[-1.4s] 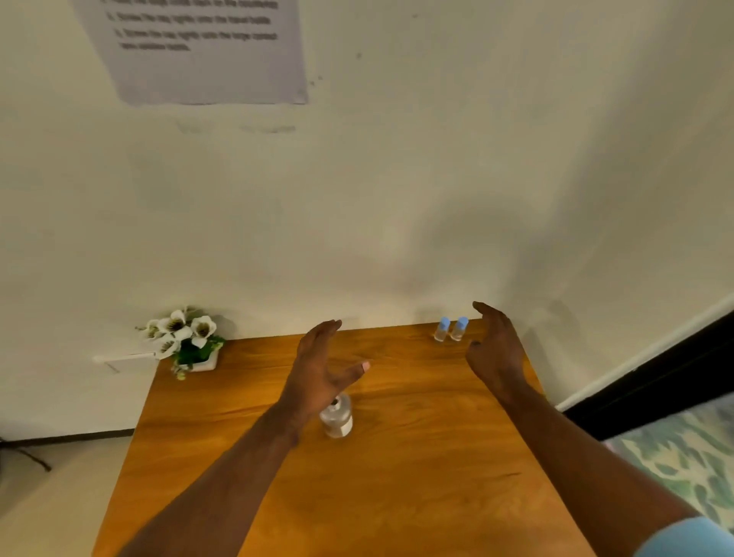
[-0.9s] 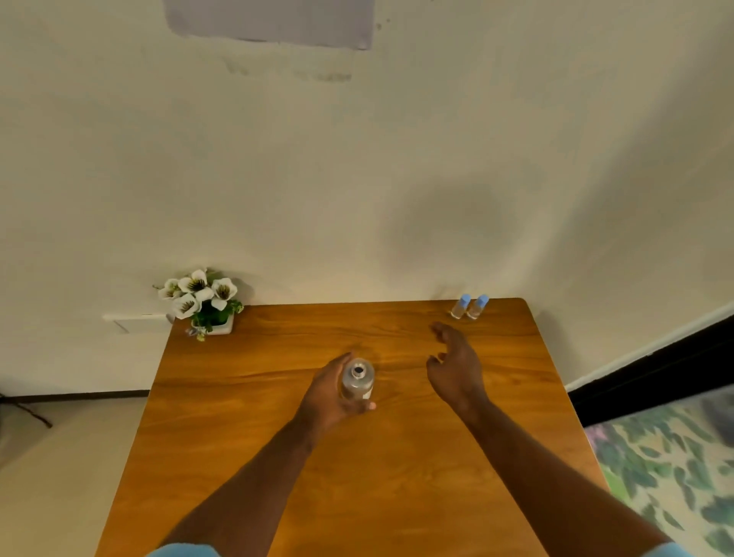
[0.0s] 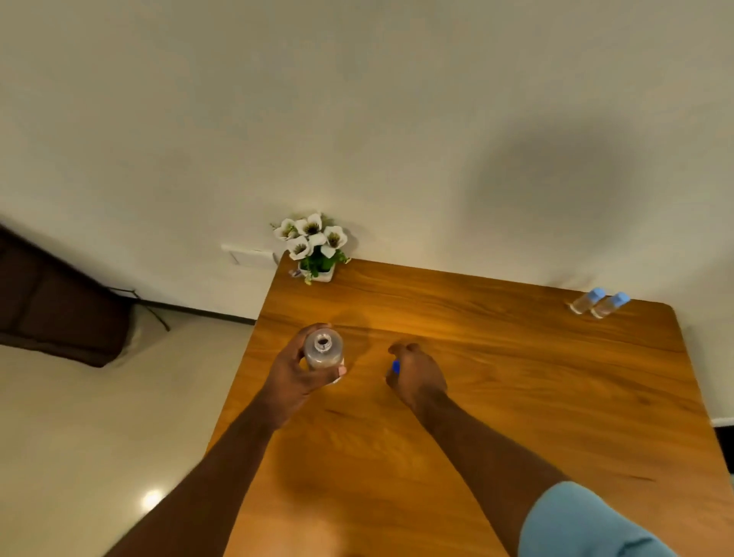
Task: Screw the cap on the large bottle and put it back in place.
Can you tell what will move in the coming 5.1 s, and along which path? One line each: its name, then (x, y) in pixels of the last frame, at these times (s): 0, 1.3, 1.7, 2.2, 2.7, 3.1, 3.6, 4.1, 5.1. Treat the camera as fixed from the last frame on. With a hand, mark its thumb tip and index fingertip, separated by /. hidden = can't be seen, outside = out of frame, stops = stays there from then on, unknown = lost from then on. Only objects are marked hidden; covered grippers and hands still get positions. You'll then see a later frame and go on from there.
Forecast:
large clear plastic bottle: (325, 353) hidden hidden hidden hidden hidden hidden hidden (481, 158)
dark blue bottle cap: (396, 368) hidden hidden hidden hidden hidden hidden hidden (490, 43)

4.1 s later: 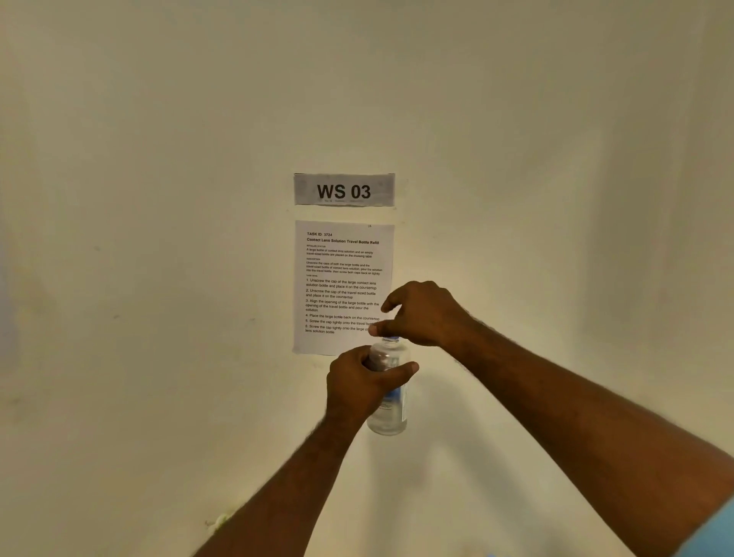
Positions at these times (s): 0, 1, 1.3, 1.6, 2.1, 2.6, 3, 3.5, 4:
large clear plastic bottle: (388, 389) (330, 454) (339, 441) (358, 428) (382, 412) (353, 432) (312, 480) outside outside
dark blue bottle cap: (390, 336) (333, 406) (342, 393) (363, 375) (388, 358) (355, 381) (318, 453) (296, 543) (294, 547)
left hand: (416, 360)/(390, 358) (343, 445)/(331, 428) (355, 429)/(341, 414) (385, 411)/(359, 396) (411, 393)/(385, 384) (378, 419)/(356, 402) (330, 506)/(303, 459) outside/(214, 530) outside/(218, 531)
right hand: (368, 329)/(384, 308) (318, 433)/(331, 388) (330, 411)/(338, 376) (368, 369)/(354, 356) (391, 354)/(380, 346) (340, 407)/(355, 362) (298, 488)/(316, 462) outside/(294, 546) outside/(303, 536)

